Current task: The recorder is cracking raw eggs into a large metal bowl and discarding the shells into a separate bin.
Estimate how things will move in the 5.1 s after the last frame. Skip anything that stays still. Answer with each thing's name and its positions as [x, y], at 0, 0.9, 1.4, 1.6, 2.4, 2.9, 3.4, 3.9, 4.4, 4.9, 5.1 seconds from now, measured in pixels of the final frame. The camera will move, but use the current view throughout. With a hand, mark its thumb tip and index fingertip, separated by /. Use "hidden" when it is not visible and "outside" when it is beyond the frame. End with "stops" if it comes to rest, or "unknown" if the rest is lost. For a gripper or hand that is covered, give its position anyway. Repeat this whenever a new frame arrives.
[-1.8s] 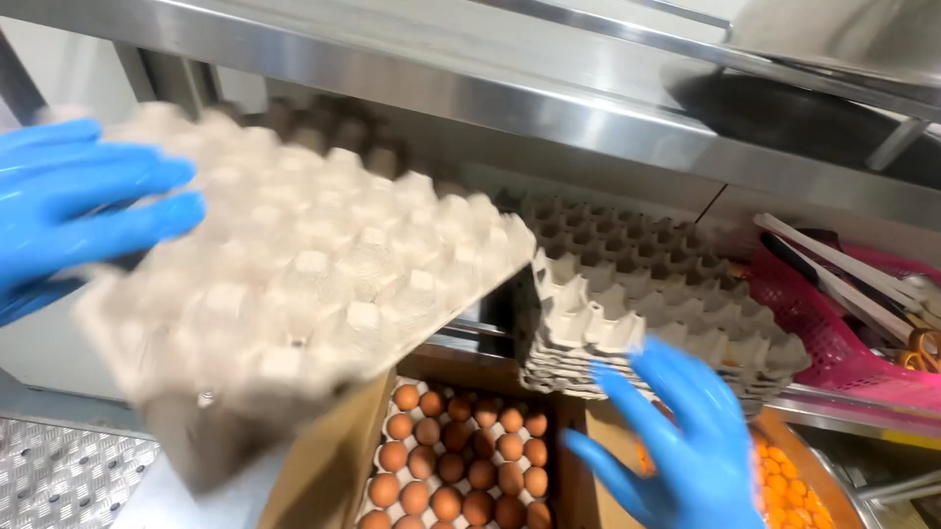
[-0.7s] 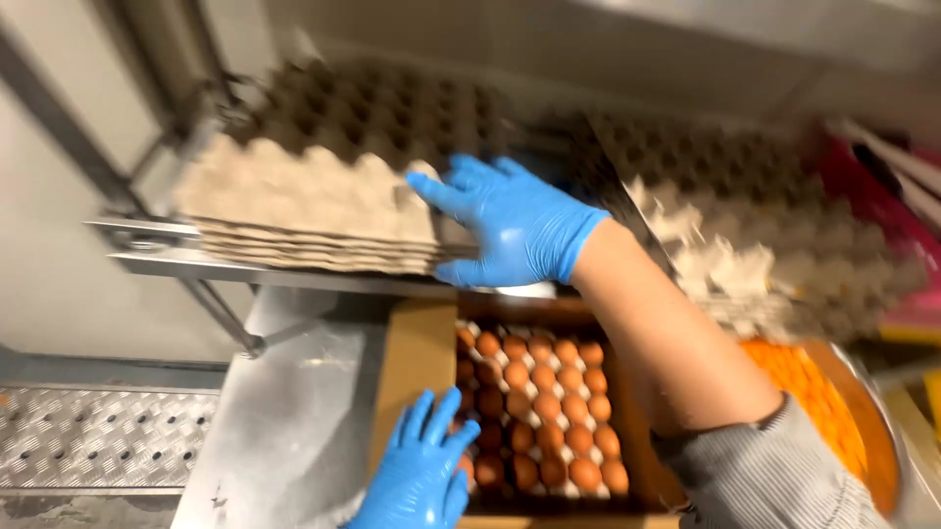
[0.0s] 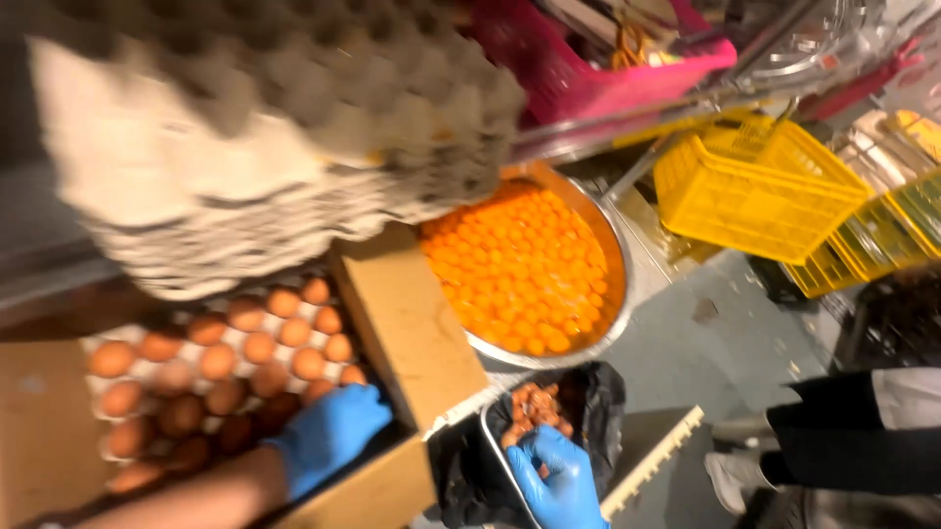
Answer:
brown egg: [541, 467] [578, 373] [578, 307] [623, 378] hidden hidden hidden hidden hidden hidden hidden
brown egg: hidden hidden hidden [330, 354] [582, 332] [609, 378] hidden hidden hidden hidden hidden
brown egg: hidden hidden hidden hidden hidden [341, 334] [590, 358] [593, 340] [596, 313] hidden hidden
brown egg: [328, 320] [328, 320] [328, 320] [328, 320] [328, 320] hidden hidden hidden [324, 329] [536, 375] [588, 355]
left hand: [384, 433]/[389, 429] [319, 379]/[311, 373] [332, 405]/[337, 381] [346, 384]/[345, 356] [318, 378]/[325, 357] [364, 338]/[360, 329] [365, 303]/[363, 293] [341, 359]/[331, 326] [316, 344]/[317, 328] [517, 384]/[502, 353] [370, 314]/[356, 306]
right hand: [510, 455]/[523, 461] [561, 370]/[577, 348] [562, 308]/[577, 296] [604, 369]/[631, 339] [563, 331]/[581, 320] [585, 369]/[607, 332] [573, 357]/[587, 335] [576, 344]/[591, 325] [577, 310]/[594, 298] [519, 383]/[533, 342] [570, 356]/[582, 339]

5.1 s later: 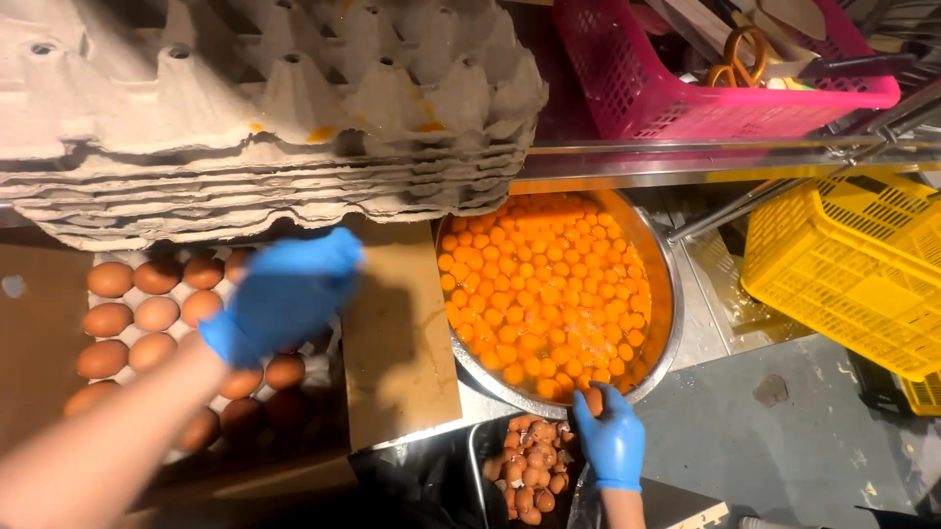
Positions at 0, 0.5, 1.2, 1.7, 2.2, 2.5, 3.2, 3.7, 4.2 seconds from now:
brown egg: [593, 400] [643, 373] hidden hidden hidden hidden hidden hidden hidden
brown egg: [324, 254] [316, 249] [590, 401] [625, 369] hidden hidden hidden hidden hidden
brown egg: [287, 410] [287, 410] hidden hidden [445, 397] [590, 386] [620, 358] hidden hidden
brown egg: [284, 370] [284, 370] [284, 370] [284, 370] [284, 370] [280, 360] [273, 341] [508, 416] [604, 380]
left hand: [362, 286]/[354, 274] [304, 250]/[316, 247] [328, 351]/[327, 328] [280, 387]/[281, 386] [437, 430]/[425, 374] [366, 373]/[368, 331] [300, 371]/[298, 345] [497, 435]/[492, 366] [320, 323]/[322, 299]
right hand: [574, 392]/[594, 378] [617, 363]/[636, 359] [571, 395]/[593, 381] [600, 361]/[624, 357] [512, 421]/[542, 384] [565, 379]/[586, 357] [595, 350]/[620, 336] [501, 411]/[521, 367] [581, 365]/[606, 359]

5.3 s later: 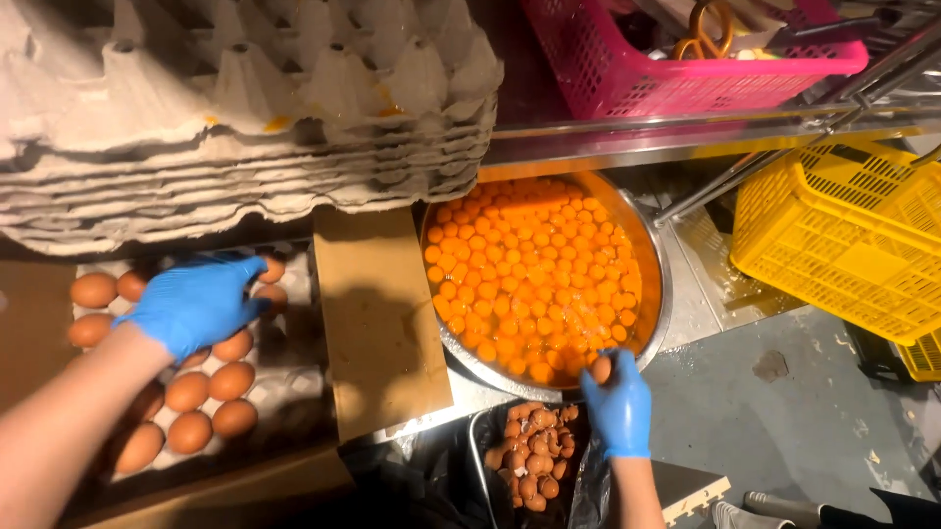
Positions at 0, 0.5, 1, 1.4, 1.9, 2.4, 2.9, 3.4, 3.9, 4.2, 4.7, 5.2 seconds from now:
bin with black liner: [537, 461] [537, 461] [537, 461] [537, 461] [537, 461] [537, 461] [537, 461] [537, 461] [537, 461] [537, 461] [513, 467] [525, 440]
brown egg: [601, 369] [664, 383] hidden hidden hidden hidden hidden hidden hidden hidden hidden hidden
brown egg: [271, 298] [248, 290] [503, 392] [602, 360] [622, 407] hidden hidden hidden hidden hidden hidden hidden
brown egg: [269, 267] [269, 267] [269, 267] [271, 265] [259, 285] [552, 352] [561, 317] [634, 426] hidden hidden hidden hidden
brown egg: [234, 419] [234, 419] [234, 419] [234, 419] [234, 419] [227, 418] [222, 416] [207, 327] [448, 445] [535, 481] [575, 492] [585, 429]
left hand: [270, 305]/[271, 282] [261, 300]/[265, 285] [492, 406]/[490, 337] [275, 278]/[266, 257] [257, 313]/[272, 287] [378, 339]/[375, 296] [212, 419]/[213, 415] [224, 350]/[222, 326] [459, 452]/[464, 355] [268, 345]/[262, 313] [255, 339]/[234, 325] [237, 332]/[225, 310]
right hand: [582, 368]/[603, 354] [645, 369]/[650, 379] [496, 391]/[510, 352] [579, 361]/[603, 350] [610, 405]/[637, 377] [531, 353]/[546, 336] [545, 316]/[569, 307] [626, 442]/[657, 404] [459, 417]/[483, 373] [554, 453]/[552, 440] [584, 457]/[575, 458] [618, 407]/[611, 400]

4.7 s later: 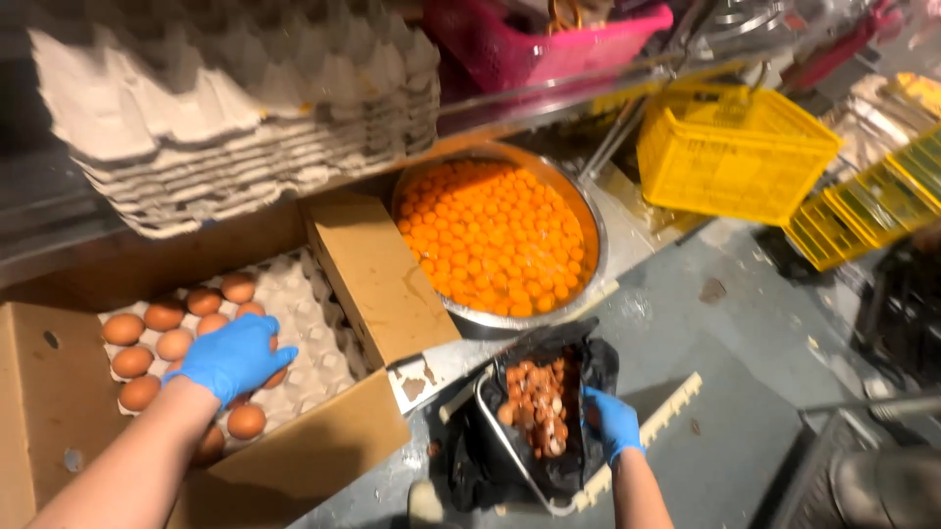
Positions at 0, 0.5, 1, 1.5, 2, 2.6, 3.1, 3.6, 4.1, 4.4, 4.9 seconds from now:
bin with black liner: [537, 419] [539, 396] [549, 409] stops
brown egg: [593, 416] [582, 355] [570, 286] [599, 270] hidden hidden hidden hidden hidden hidden hidden
brown egg: hidden hidden [249, 343] [257, 332] [527, 333] [560, 277] [610, 302] hidden hidden hidden hidden
brown egg: [290, 368] [290, 368] [290, 368] [290, 368] [290, 368] [269, 394] [198, 361] [537, 307] [556, 282] [587, 275] hidden
brown egg: [250, 312] [250, 312] [250, 312] [250, 312] [250, 312] [250, 312] [250, 312] [250, 312] [267, 331] [233, 317] [513, 311]
left hand: [293, 352]/[270, 348] [274, 353]/[258, 339] [253, 350]/[246, 326] [247, 341]/[253, 324] [517, 337]/[505, 300] [268, 398]/[262, 386] [259, 374]/[250, 345] [469, 323]/[458, 307] [269, 348]/[262, 328] [243, 326]/[244, 311] [495, 326]/[494, 304]
right hand: [591, 389]/[585, 395] [606, 342]/[599, 341] [555, 294]/[564, 275] [581, 272]/[591, 264] [520, 344]/[520, 300] [546, 283]/[560, 269] [590, 296]/[601, 287] [521, 316]/[523, 288] [539, 283]/[555, 276] [568, 274]/[581, 266] [497, 321]/[506, 279]

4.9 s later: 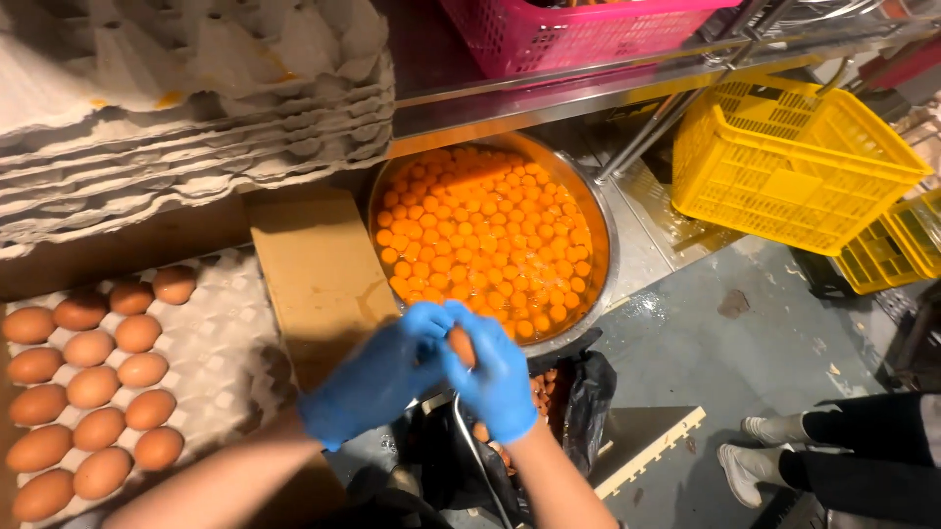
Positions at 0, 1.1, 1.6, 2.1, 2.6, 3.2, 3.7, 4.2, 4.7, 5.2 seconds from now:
brown egg: [460, 347] [539, 380] hidden hidden hidden hidden hidden hidden hidden hidden
brown egg: [174, 284] [242, 317] [508, 321] [510, 271] hidden hidden hidden hidden hidden hidden
brown egg: [157, 448] hidden hidden hidden [278, 370] [554, 318] [584, 309] hidden hidden hidden
brown egg: [150, 408] [150, 408] [150, 408] [150, 408] [150, 408] [152, 402] [143, 395] [484, 331] [534, 302] hidden
brown egg: [143, 370] [143, 370] [143, 370] [143, 370] [143, 370] [143, 370] [143, 370] [143, 370] [165, 369] [332, 357]
left hand: [441, 359]/[444, 331] [250, 335]/[264, 306] [183, 369]/[198, 361] [148, 421]/[168, 433] [286, 391]/[283, 344] [182, 423]/[162, 397] [148, 405]/[145, 402] [397, 367]/[392, 317] [162, 357]/[153, 367] [342, 390]/[338, 322]
right hand: [449, 346]/[463, 301] [535, 353]/[568, 316] [497, 318]/[515, 301] [499, 271]/[521, 265] [528, 368]/[544, 308] [534, 320]/[553, 304] [558, 303]/[575, 289] [470, 338]/[476, 306] [518, 302]/[539, 291] [466, 368]/[482, 302]

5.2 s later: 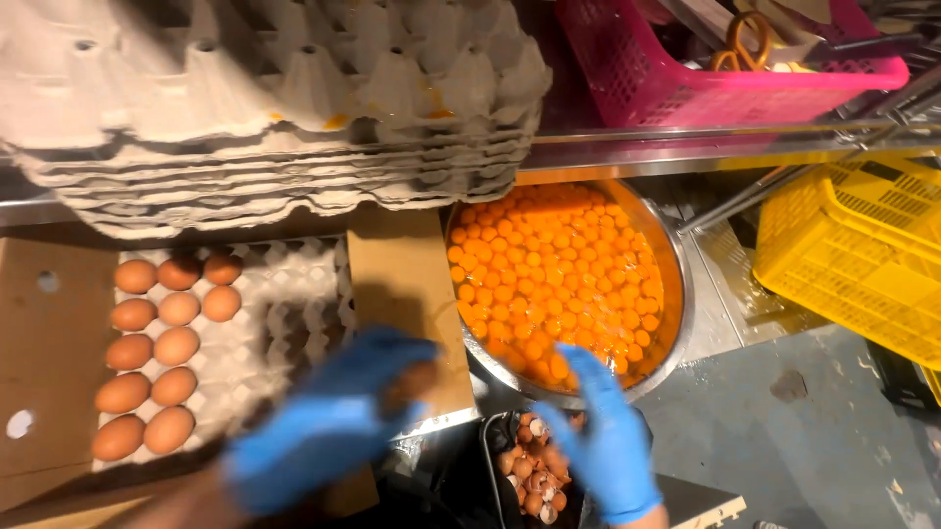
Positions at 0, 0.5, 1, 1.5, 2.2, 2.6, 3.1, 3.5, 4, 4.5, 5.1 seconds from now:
brown egg: [412, 382] [615, 390] [678, 360] hidden hidden hidden hidden hidden hidden hidden hidden
brown egg: [221, 303] [238, 307] [218, 288] [540, 381] [623, 338] hidden hidden hidden hidden hidden hidden
brown egg: [222, 267] [222, 267] [222, 267] [222, 267] [225, 272] [444, 372] [614, 391] [600, 335] hidden hidden hidden
brown egg: [179, 272] [179, 272] [179, 272] [179, 272] [179, 272] [179, 272] [273, 311] [360, 347] [490, 401] [625, 380] [672, 410]
brown egg: [135, 275] [135, 275] [135, 275] [135, 275] [135, 275] [135, 275] [135, 275] [135, 275] [135, 275] [159, 287] [187, 302]
left hand: [415, 417]/[423, 346] [241, 319]/[245, 306] [215, 315]/[232, 286] [478, 387]/[481, 349] [231, 280]/[230, 257] [451, 400]/[447, 352] [220, 292]/[216, 263] [181, 282]/[182, 267] [468, 426]/[479, 378] [190, 265]/[171, 271] [199, 313]/[202, 303]
right hand: [532, 415]/[563, 352] [593, 384]/[613, 374] [649, 351]/[666, 355] [523, 376]/[539, 347] [603, 334]/[625, 329] [558, 420]/[586, 361] [593, 383]/[615, 371] [582, 335]/[606, 329] [514, 420]/[543, 362] [601, 375]/[628, 362] [635, 402]/[670, 378]

